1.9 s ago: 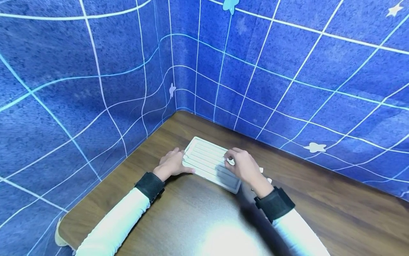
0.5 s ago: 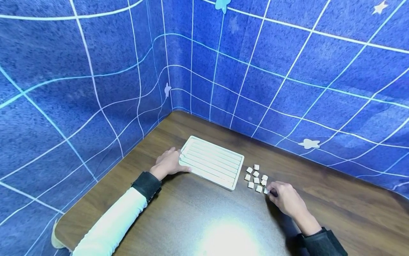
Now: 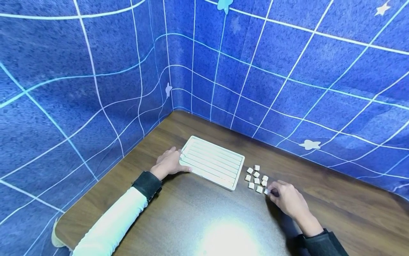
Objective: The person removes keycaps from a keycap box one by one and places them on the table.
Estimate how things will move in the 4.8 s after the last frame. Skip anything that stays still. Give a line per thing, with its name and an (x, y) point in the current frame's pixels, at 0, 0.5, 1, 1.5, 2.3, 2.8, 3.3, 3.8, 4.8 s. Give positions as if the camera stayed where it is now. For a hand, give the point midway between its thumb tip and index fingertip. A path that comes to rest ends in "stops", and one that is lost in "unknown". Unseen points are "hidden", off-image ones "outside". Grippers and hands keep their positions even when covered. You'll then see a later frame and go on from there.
small white keycap: hidden hidden hidden hidden hidden hidden hidden (186, 158) (240, 172)
right hand: (265, 192) (248, 178) (215, 160) (189, 153) (179, 157) (180, 158) (179, 158) (185, 160) (237, 173)

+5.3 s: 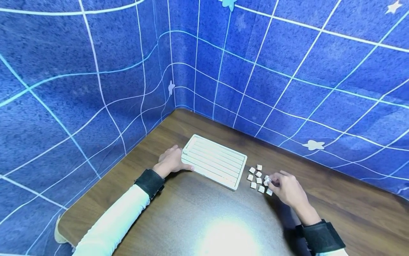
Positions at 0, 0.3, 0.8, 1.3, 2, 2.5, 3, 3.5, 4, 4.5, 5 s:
small white keycap: (268, 180) (272, 182) (273, 186) (274, 186) hidden hidden (275, 187) stops
right hand: (264, 181) (269, 183) (271, 188) (271, 188) (261, 176) (232, 164) (206, 155) (193, 150) (184, 150) stops

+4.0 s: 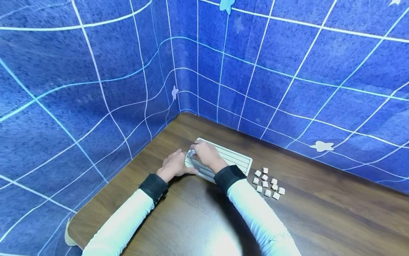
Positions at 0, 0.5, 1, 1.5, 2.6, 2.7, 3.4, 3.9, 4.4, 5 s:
small white keycap: hidden hidden hidden (192, 153) (244, 169) (249, 170) (285, 185) stops
right hand: (188, 154) (186, 155) (186, 156) (189, 156) (239, 170) (245, 172) (282, 186) (283, 188) (284, 186) (258, 170)

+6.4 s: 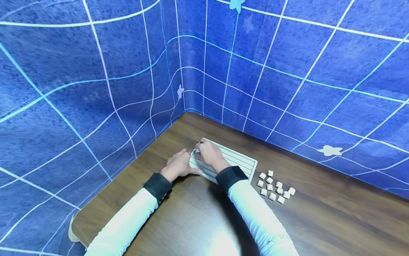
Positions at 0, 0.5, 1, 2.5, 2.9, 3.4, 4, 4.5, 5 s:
small white keycap: hidden hidden hidden (212, 157) (232, 165) (266, 172) (284, 177) stops
right hand: (193, 152) (194, 152) (194, 152) (209, 158) (229, 166) (262, 172) (280, 179) stops

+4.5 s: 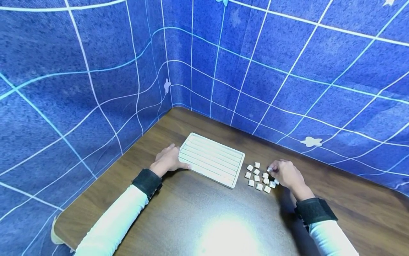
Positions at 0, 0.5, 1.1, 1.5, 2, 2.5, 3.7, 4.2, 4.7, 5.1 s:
small white keycap: hidden hidden hidden hidden hidden hidden (189, 142) (197, 146) (230, 161) (241, 175)
right hand: (267, 171) (266, 168) (230, 154) (202, 147) (187, 142) (184, 144) (186, 144) (194, 148) (225, 162) (238, 176)

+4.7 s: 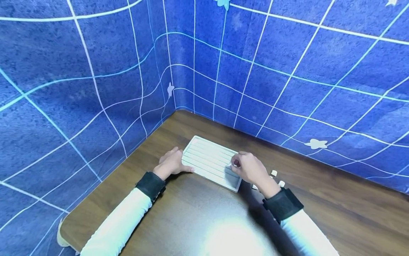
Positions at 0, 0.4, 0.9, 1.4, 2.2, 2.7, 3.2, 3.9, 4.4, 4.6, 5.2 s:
small white keycap: (233, 164) (244, 178) (248, 184) (248, 184) (249, 185) (249, 185) (249, 185) (249, 185) (249, 185) (249, 185) hidden
small white keycap: hidden hidden hidden hidden hidden hidden hidden (194, 142) (196, 143) (197, 143) (205, 149)
right hand: (228, 165) (241, 179) (245, 184) (245, 186) (234, 167) (210, 147) (197, 142) (189, 144) (192, 145) (194, 145) (201, 150)

